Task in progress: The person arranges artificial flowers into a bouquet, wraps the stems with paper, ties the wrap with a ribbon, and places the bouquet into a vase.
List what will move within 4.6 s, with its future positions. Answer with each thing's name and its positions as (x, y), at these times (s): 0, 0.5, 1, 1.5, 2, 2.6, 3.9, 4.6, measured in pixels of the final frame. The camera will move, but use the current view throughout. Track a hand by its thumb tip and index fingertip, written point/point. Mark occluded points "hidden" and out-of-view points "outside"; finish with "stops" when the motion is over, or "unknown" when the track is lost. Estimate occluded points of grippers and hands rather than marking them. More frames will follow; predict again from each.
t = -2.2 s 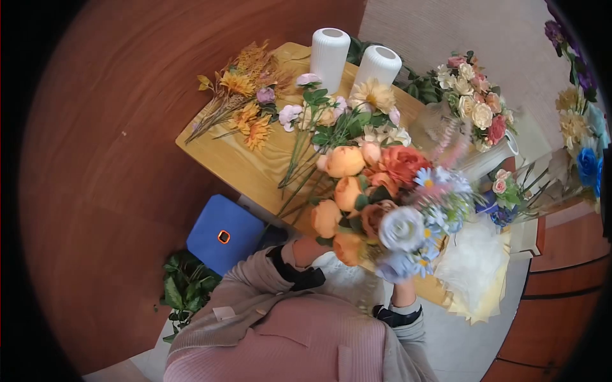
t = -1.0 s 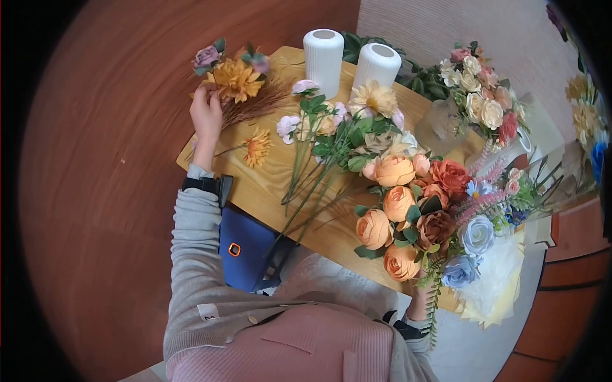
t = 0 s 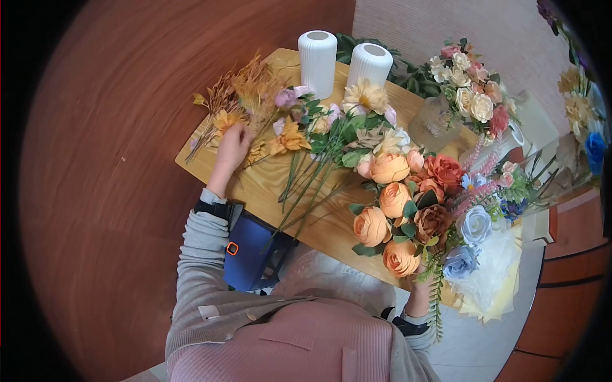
orange rose bouquet with pink spikes: (413, 205) (419, 205) (420, 206) (420, 208) (434, 205) (439, 199) (460, 201) (468, 175)
light blue flower bunch: (471, 229) (480, 229) (482, 229) (483, 231) (497, 239) (478, 268) (444, 268) (441, 217)
purple rose bunch: (279, 105) (279, 105) (272, 112) (248, 57) (237, 65) (312, 157) (375, 144) (392, 179)
golden foliage bunch: (239, 91) (235, 75) (236, 101) stops
left hand: (252, 134)/(245, 132) (218, 107)/(223, 107) (249, 140)/(238, 133) (251, 99)/(258, 103) (268, 119)/(271, 112) (348, 213)/(348, 193) (362, 203)/(354, 190) (418, 250)/(416, 232)
right hand: (401, 235)/(397, 231) (404, 241)/(400, 236) (404, 240)/(401, 236) (407, 239)/(404, 235) (408, 249)/(404, 244) (420, 256)/(418, 251) (428, 246)/(437, 237) (410, 245)/(410, 239)

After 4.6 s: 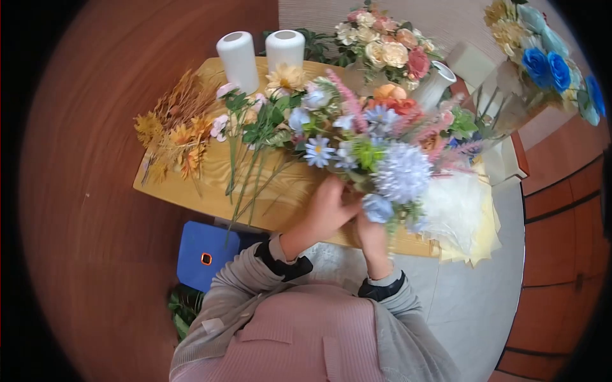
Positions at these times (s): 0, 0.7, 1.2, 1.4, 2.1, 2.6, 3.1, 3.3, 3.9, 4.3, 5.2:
orange rose bouquet with pink spikes: (397, 119) (407, 139) (409, 138) (407, 139) (389, 138) (392, 135) (395, 137) (395, 137) (393, 137) (387, 136) (428, 153)
light blue flower bunch: (373, 162) (328, 168) (238, 125) (197, 94) (225, 122) stops
left hand: (363, 203)/(356, 186) (331, 211)/(329, 192) (256, 169)/(248, 155) (208, 147)/(205, 145) (366, 177)/(364, 175) (369, 177)/(367, 166) (360, 172)/(355, 165) (354, 164)/(352, 160) (338, 149)/(355, 147) (386, 189)/(372, 154) (332, 177)/(318, 167)
right hand: (358, 202)/(356, 197) (365, 196)/(368, 182) (388, 182)/(386, 174) (394, 182)/(390, 176) (376, 185)/(373, 182) (377, 186)/(375, 179) (383, 181)/(379, 179) (381, 180)/(378, 176) (376, 184)/(374, 173) (357, 195)/(364, 183) (401, 195)/(381, 186)

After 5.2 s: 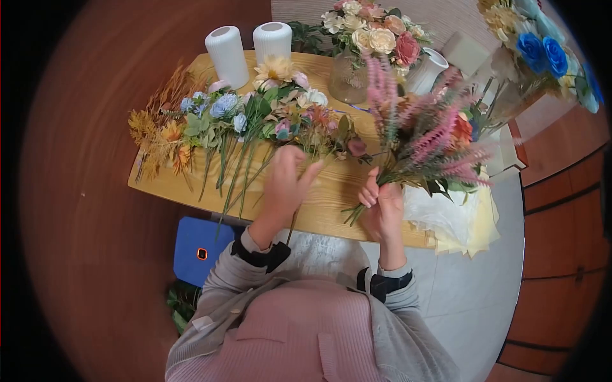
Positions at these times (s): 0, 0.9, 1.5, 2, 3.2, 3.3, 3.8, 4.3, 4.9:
orange rose bouquet with pink spikes: (416, 138) (398, 160) (387, 171) (383, 183) (375, 154) (378, 139) (367, 136) (369, 141) (377, 149)
purple rose bunch: (316, 134) (362, 149) (314, 151) (302, 177) (311, 185) (346, 171) (358, 167) (354, 166) (349, 176)
left hand: (318, 167)/(304, 157) (363, 175)/(357, 154) (295, 200)/(305, 184) (289, 220)/(311, 184) (335, 215)/(322, 188) (346, 195)/(341, 172) (333, 185)/(329, 177) (345, 194)/(339, 185) (346, 193)/(335, 163)

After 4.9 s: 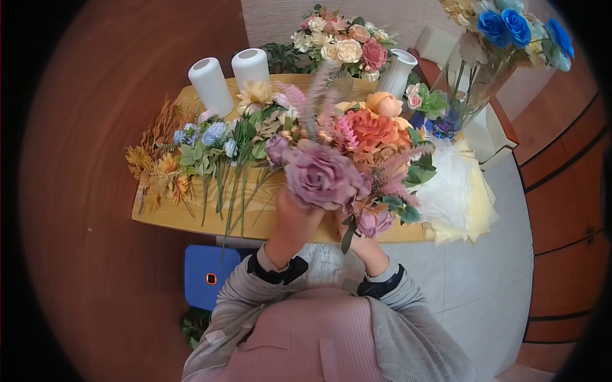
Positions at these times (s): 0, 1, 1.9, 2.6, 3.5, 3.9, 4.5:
orange rose bouquet with pink spikes: (359, 153) (368, 149) (329, 182) (334, 167) (343, 166) (311, 176) (398, 152)
purple rose bunch: (325, 177) (348, 169) (305, 226) (337, 210) (384, 184) (329, 177) (449, 154)
left hand: (333, 196)/(318, 171) (330, 194)/(323, 181) (294, 211)/(316, 218) (315, 210)/(329, 216) (333, 209)/(337, 195) (341, 202)/(352, 195) (384, 206)/(385, 187)
right hand: (333, 209)/(328, 196) (343, 204)/(337, 210) (341, 248)/(328, 230) (339, 228)/(347, 206) (352, 214)/(345, 208) (340, 209)/(331, 213) (410, 197)/(400, 200)

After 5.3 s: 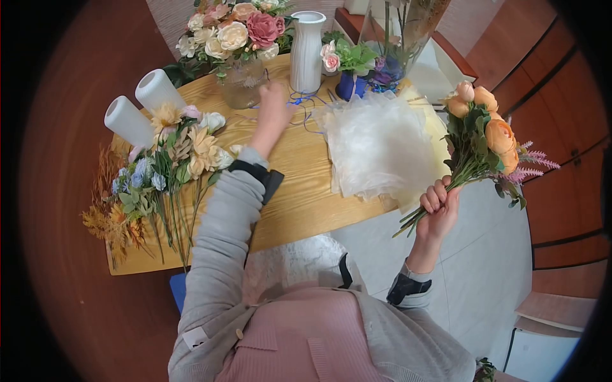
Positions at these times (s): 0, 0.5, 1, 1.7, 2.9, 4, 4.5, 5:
orange rose bouquet with pink spikes: (478, 143) (478, 141) (476, 142) (472, 144) (367, 126) (318, 147) (294, 168) (338, 141)
purple rose bunch: hidden hidden hidden hidden (409, 103) (349, 150) (306, 176) (356, 144)
sheer white wrapping sheet: (378, 145) (378, 145) (381, 140) (275, 155) (236, 187) (269, 209) (273, 223) (277, 235)
thin blue ribbon: (298, 105) (224, 152) stops
left hand: (292, 104)/(285, 90) (342, 122)/(338, 117) (365, 112)/(372, 104) (239, 179)/(230, 156) (186, 199)/(183, 199) (276, 230)/(278, 219) (270, 232)/(267, 213) (223, 176)/(219, 172)

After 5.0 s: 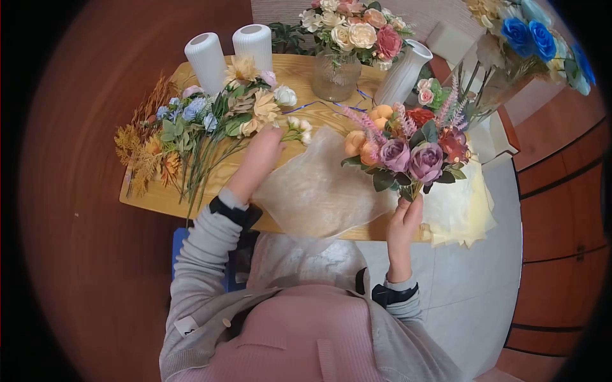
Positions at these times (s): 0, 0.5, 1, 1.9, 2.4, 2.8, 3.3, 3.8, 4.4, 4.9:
orange rose bouquet with pink spikes: (406, 148) (416, 134) (391, 129) (381, 129) (331, 153) (320, 156) (331, 158) (374, 119) (276, 135) (274, 157)
purple rose bunch: (421, 156) (413, 127) (392, 124) (382, 124) (331, 168) (320, 169) (354, 176) (410, 127) (286, 133) (277, 159)
sheer white wrapping sheet: (320, 186) (320, 186) (320, 186) (320, 186) (320, 186) (320, 186) (320, 186) (315, 199) (317, 201) (310, 200)
pale peach flower sprig: (298, 129) (282, 87) (368, 144) (355, 141) (366, 169) (358, 171) (398, 144) (455, 94) (322, 88) (299, 126)
left hand: (284, 142)/(280, 137) (273, 117)/(270, 105) (373, 165)/(369, 153) (357, 170)/(349, 150) (326, 199)/(322, 170) (303, 185)/(300, 166) (326, 208)/(327, 182) (283, 214)/(287, 189) (310, 236)/(313, 216) (304, 255)/(316, 218)
right hand: (407, 195)/(405, 193) (406, 186)/(404, 177) (375, 201)/(384, 173) (369, 188)/(372, 173) (355, 200)/(356, 180) (343, 208)/(341, 181) (353, 206)/(352, 197) (386, 176)/(381, 167) (326, 158)/(329, 172) (313, 177)/(318, 188)

